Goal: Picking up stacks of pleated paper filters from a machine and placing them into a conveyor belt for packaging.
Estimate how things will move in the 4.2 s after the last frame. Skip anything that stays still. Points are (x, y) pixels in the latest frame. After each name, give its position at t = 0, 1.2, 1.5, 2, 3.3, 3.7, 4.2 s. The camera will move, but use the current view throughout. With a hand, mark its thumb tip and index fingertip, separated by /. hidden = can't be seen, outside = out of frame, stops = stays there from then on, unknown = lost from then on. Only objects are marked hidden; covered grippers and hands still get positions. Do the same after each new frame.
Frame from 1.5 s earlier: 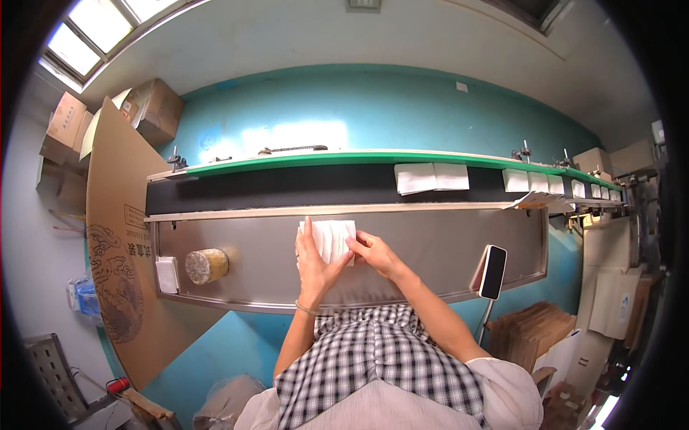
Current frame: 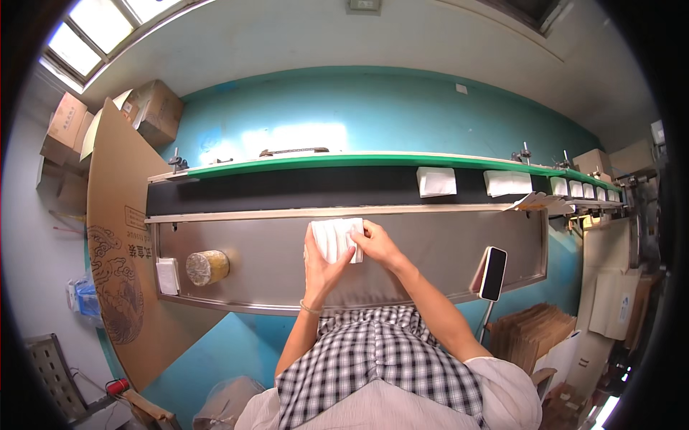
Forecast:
hand-sized bundle of folded white papers: (334, 238) (314, 240) (306, 249) (295, 245) (306, 237) (316, 236) (313, 244)
loose stack of folded white papers: hidden (366, 218) (345, 238) (348, 236) (345, 228) (363, 220) (429, 181)
left hand: (352, 251)/(311, 224) (327, 254)/(296, 230) (317, 262)/(290, 240) (303, 258)/(277, 236) (312, 252)/(291, 225) (320, 250)/(300, 223) (318, 257)/(301, 231)
right hand: (348, 234)/(347, 229) (388, 217)/(394, 206) (352, 235)/(362, 212) (354, 245)/(355, 234) (357, 240)/(358, 213) (374, 218)/(376, 196) (452, 177)/(447, 181)

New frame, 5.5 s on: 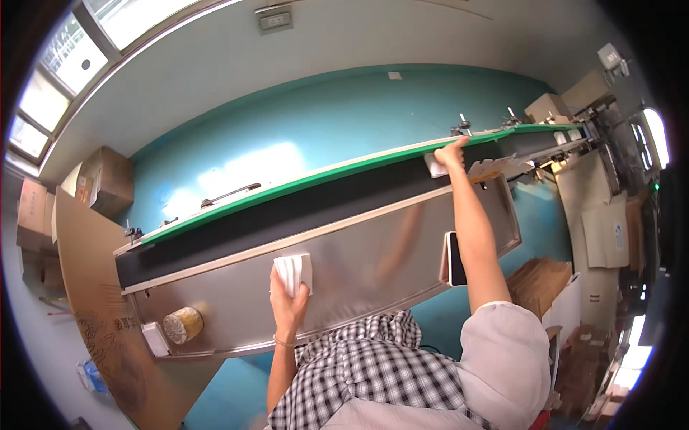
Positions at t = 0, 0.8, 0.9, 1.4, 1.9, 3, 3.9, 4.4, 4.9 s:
hand-sized bundle of folded white papers: (294, 272) (267, 285) (265, 284) (264, 285) (265, 285) (267, 286) (291, 271) (299, 265) (306, 269)
loose stack of folded white papers: (437, 163) (282, 301) (266, 328) (291, 287) (294, 287) (295, 256) (338, 235) stops
small white paper stack: hidden hidden hidden hidden hidden hidden (289, 279) (365, 199) (365, 199)
small white paper stack: hidden hidden hidden hidden hidden hidden hidden (293, 274) (314, 214)
left hand: (300, 285)/(277, 263) (276, 294)/(253, 277) (275, 294)/(252, 277) (275, 293)/(252, 278) (276, 293)/(252, 277) (281, 292)/(256, 277) (308, 276)/(278, 259) (304, 273)/(288, 256) (320, 282)/(294, 259)
right hand: (438, 152)/(468, 139) (326, 278)/(321, 245) (321, 290)/(309, 256) (336, 268)/(346, 261) (343, 255)/(349, 252) (327, 235)/(336, 224) (302, 260)/(304, 254) (305, 254)/(308, 247) (308, 248)/(311, 250)

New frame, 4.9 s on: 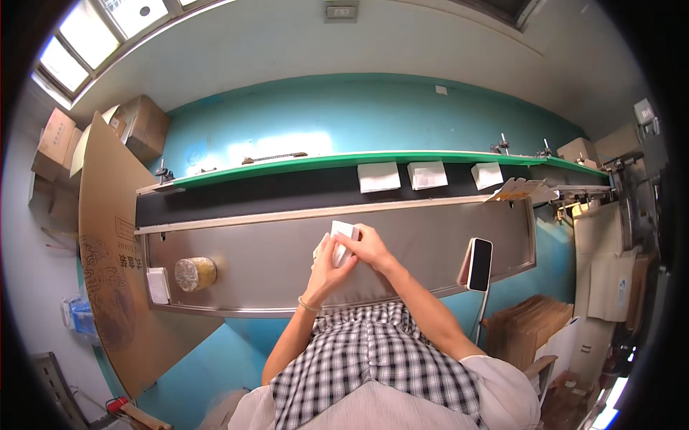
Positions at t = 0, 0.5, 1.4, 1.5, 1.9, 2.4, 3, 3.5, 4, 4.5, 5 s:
hand-sized bundle of folded white papers: (342, 241) (356, 178) hidden hidden hidden hidden hidden hidden hidden hidden hidden
brown cylindrical weight: hidden hidden (136, 419) (136, 419) (136, 419) (136, 419) outside outside stops
gray mottled cylindrical weight: hidden hidden outside outside outside outside outside outside (148, 429) stops
left hand: (352, 257)/(331, 231) (323, 281)/(317, 266) unknown
right hand: (346, 224)/(347, 228) (333, 275)/(334, 275) (265, 369)/(262, 366) (267, 386)/(264, 382) (247, 413)/(244, 408) (154, 429)/(148, 427) outside/(140, 429) outside outside stops

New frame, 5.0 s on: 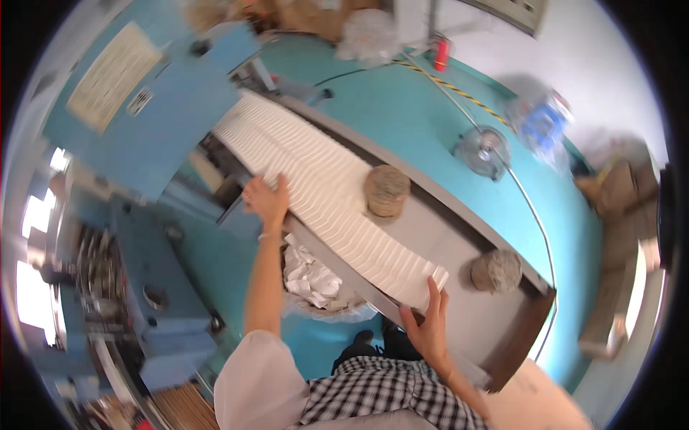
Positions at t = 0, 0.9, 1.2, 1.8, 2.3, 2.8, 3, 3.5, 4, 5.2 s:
long row of pleated white papers: (350, 239) (402, 285) (431, 299) (476, 313) hidden outside outside outside outside outside
left hand: (285, 177)/(261, 177) (348, 217)/(333, 197) (382, 296)/(394, 245) (407, 304)/(439, 279) unknown
right hand: (405, 311)/(432, 281) (459, 330)/(485, 311) (459, 359)/(503, 329) (489, 388)/(532, 384) unknown

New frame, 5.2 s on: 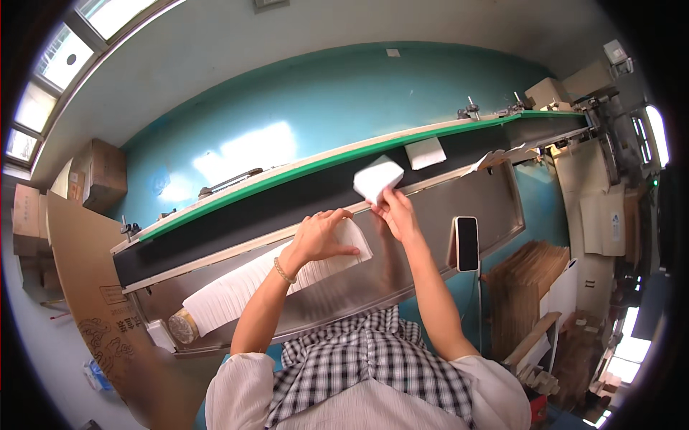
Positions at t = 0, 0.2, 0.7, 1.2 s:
small white paper stack: (378, 178) (425, 154) stops
small white paper stack: hidden (353, 229) (374, 168) (374, 168)
left hand: (355, 253)/(346, 218) (352, 253)/(347, 210) (346, 253)/(336, 215) (341, 255)/(333, 218)
right hand: (383, 194)/(374, 197) (353, 225)/(357, 218) (366, 197)/(363, 202) (359, 209)/(360, 208)

